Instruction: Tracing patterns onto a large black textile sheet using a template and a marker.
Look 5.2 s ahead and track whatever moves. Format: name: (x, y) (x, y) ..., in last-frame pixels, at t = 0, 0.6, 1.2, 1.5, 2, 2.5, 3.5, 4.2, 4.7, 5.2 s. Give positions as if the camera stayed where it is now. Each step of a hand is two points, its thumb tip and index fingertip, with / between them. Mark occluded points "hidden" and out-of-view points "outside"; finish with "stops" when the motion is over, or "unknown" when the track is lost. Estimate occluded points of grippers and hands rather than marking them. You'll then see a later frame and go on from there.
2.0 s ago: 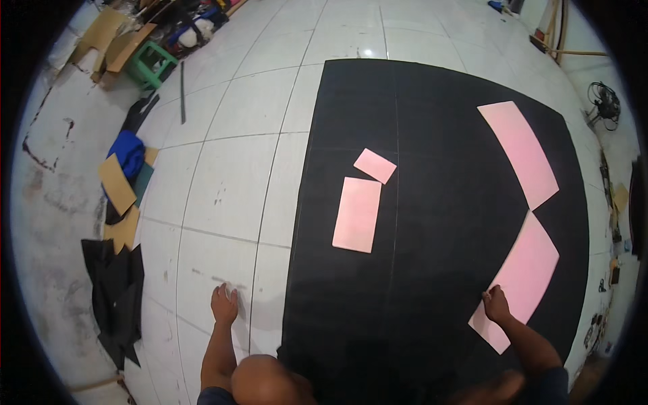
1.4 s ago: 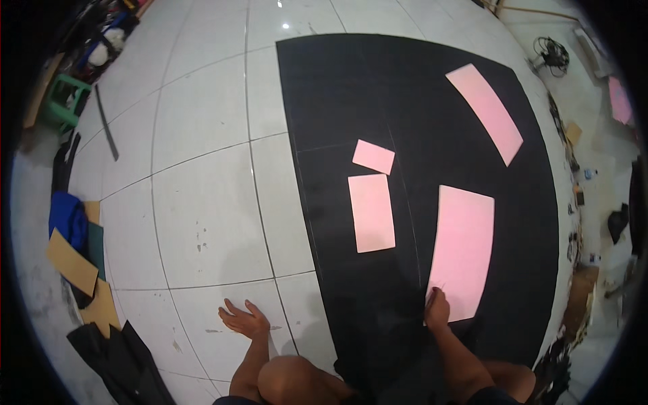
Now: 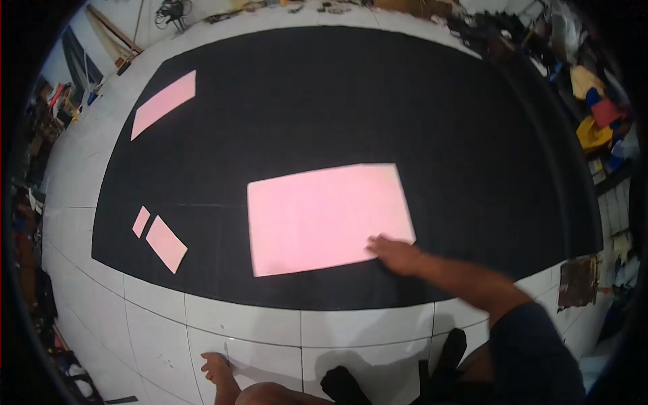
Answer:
large pink paper template: (330, 218) (422, 225) (421, 247) (420, 251) (424, 250) (423, 251) (422, 250) (421, 255) (423, 254) (420, 249)
thin yellow marker: hidden (465, 240) (463, 269) (464, 272) (469, 272) (470, 275) (469, 273) (495, 267) (497, 270) (494, 273)
left hand: (201, 355)/(204, 368) (245, 295)/(234, 276) (349, 276)/(347, 247) (363, 278)/(361, 242) (363, 277)/(363, 241) unknown
right hand: (377, 259)/(363, 248) (454, 250)/(461, 236) (450, 282)/(458, 266) (452, 286)/(460, 269) (459, 285)/(466, 268) (458, 288)/(465, 271) (458, 287)/(464, 270) (480, 274)/(489, 264) stops

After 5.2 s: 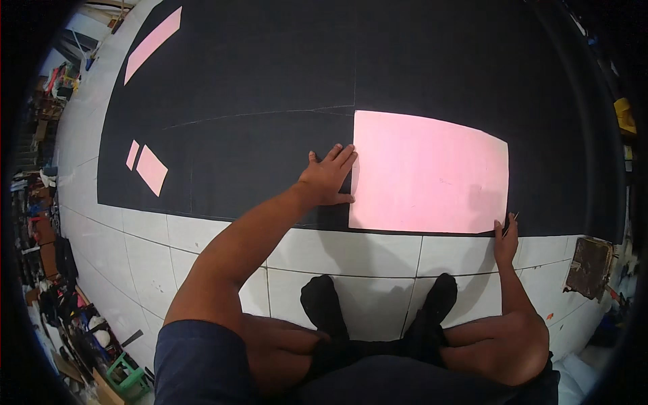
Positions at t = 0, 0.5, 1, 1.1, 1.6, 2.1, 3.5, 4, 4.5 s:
thin yellow marker: (511, 222) (512, 222) (513, 222) (515, 222) (512, 219) hidden (358, 211) (359, 213) (359, 152)
right hand: (497, 217)/(510, 211) (497, 217)/(511, 210) (497, 218)/(511, 211) (497, 217)/(510, 211) (494, 217)/(509, 211) (480, 198)/(490, 179) (356, 213)/(351, 212) (358, 217)/(354, 215) (359, 148)/(359, 147)

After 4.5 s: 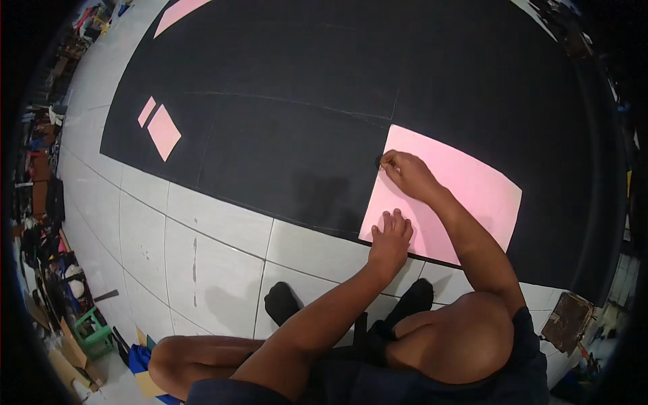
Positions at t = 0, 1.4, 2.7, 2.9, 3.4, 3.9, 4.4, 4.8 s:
thin yellow marker: (385, 165) (415, 132) (508, 181) (508, 183) (520, 195) (522, 198) (516, 203) (501, 258)
left hand: (406, 242)/(406, 217) (393, 242)/(401, 209) (386, 243)/(397, 207) (387, 243)/(398, 207) (385, 243)/(395, 207) stops
right hand: (386, 161)/(385, 160) (413, 131)/(412, 128) (503, 175)/(502, 174) (504, 176)/(503, 175) (516, 187)/(516, 187) (521, 191)/(518, 192) (517, 200)/(516, 201) (500, 251)/(499, 249)

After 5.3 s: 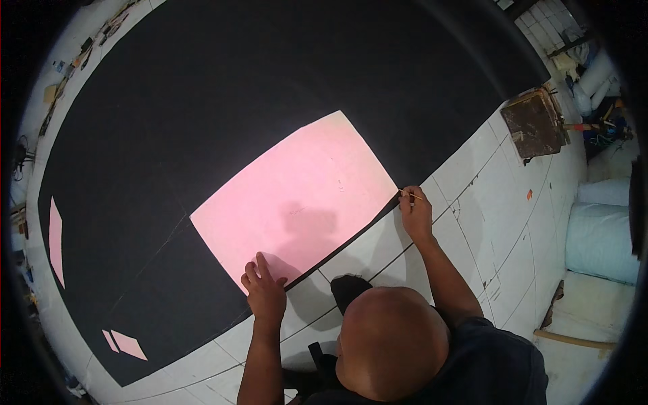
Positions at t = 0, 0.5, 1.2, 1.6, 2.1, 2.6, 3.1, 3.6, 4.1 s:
thin yellow marker: (412, 195) (420, 200) (275, 296) (278, 295) (350, 244) (390, 214) (400, 198) (413, 184) (336, 229)
left hand: (283, 279)/(258, 252) (278, 272)/(261, 252) (275, 260)/(268, 243) (280, 263)/(271, 245) (289, 265)/(263, 248) (292, 271)/(261, 249) (289, 272)/(260, 251) (289, 272)/(259, 251) (271, 269)/(248, 257)
right hand: (403, 191)/(403, 189) (406, 199)/(405, 197) (272, 300)/(266, 296) (276, 296)/(270, 293) (343, 247)/(341, 242) (382, 214)/(382, 212) (392, 198)/(393, 196) (407, 180)/(405, 182) (328, 236)/(327, 220)

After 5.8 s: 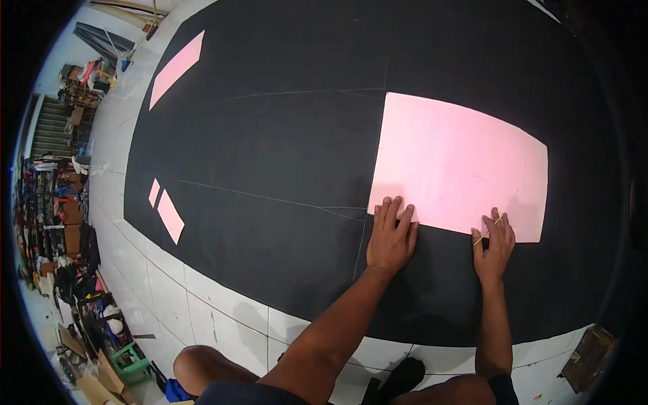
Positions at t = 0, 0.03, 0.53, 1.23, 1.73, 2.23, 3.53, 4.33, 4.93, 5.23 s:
thin yellow marker: (488, 231) (487, 230) (464, 247) (456, 249) (463, 248) (468, 251) (478, 244) (377, 199) (389, 123) (394, 81)
left hand: (415, 221)/(411, 202) (415, 221)/(411, 203) (405, 219)/(403, 202) (402, 219)/(401, 202) (419, 210)/(414, 192) (423, 214)/(416, 193) (420, 213)/(415, 192) (425, 219)/(418, 201) stops
right hand: (476, 226)/(486, 214) (477, 226)/(486, 214) (454, 247)/(466, 232) (442, 251)/(457, 234) (451, 249)/(463, 234) (453, 251)/(466, 235) (463, 240)/(473, 223) (375, 200)/(373, 198) (382, 122)/(385, 124) (387, 81)/(391, 84)

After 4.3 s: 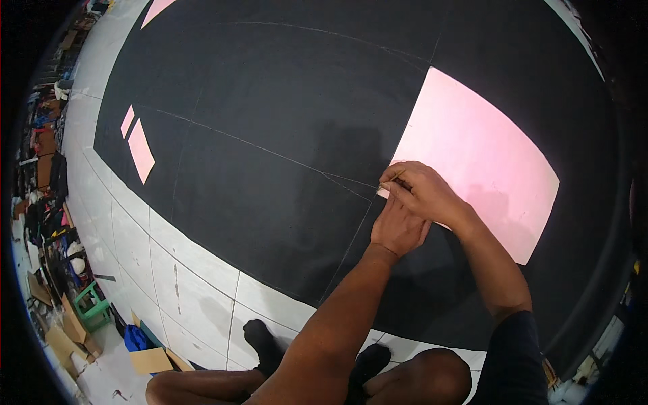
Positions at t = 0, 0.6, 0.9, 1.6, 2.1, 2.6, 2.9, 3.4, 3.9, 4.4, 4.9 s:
thin yellow marker: (390, 180) (424, 101) (442, 59) (439, 68) (519, 130) (549, 163) (547, 163) (557, 184) (560, 189) (551, 206) (522, 269)
left hand: (429, 213)/(426, 192) (429, 213)/(430, 189) (430, 214)/(432, 190) (426, 214)/(428, 191) (420, 212)/(425, 189) (417, 210)/(419, 187) (414, 209)/(418, 186) (412, 207)/(416, 185) (412, 207)/(415, 184) (411, 206)/(415, 184) (410, 198)/(415, 178)
right hand: (388, 182)/(385, 177) (418, 98)/(419, 100) (434, 56)/(435, 61) (441, 65)/(441, 66) (516, 126)/(515, 125) (547, 155)/(545, 154) (548, 156)/(544, 155) (556, 174)/(553, 175) (562, 181)/(558, 181) (552, 201)/(549, 202) (523, 264)/(521, 260)

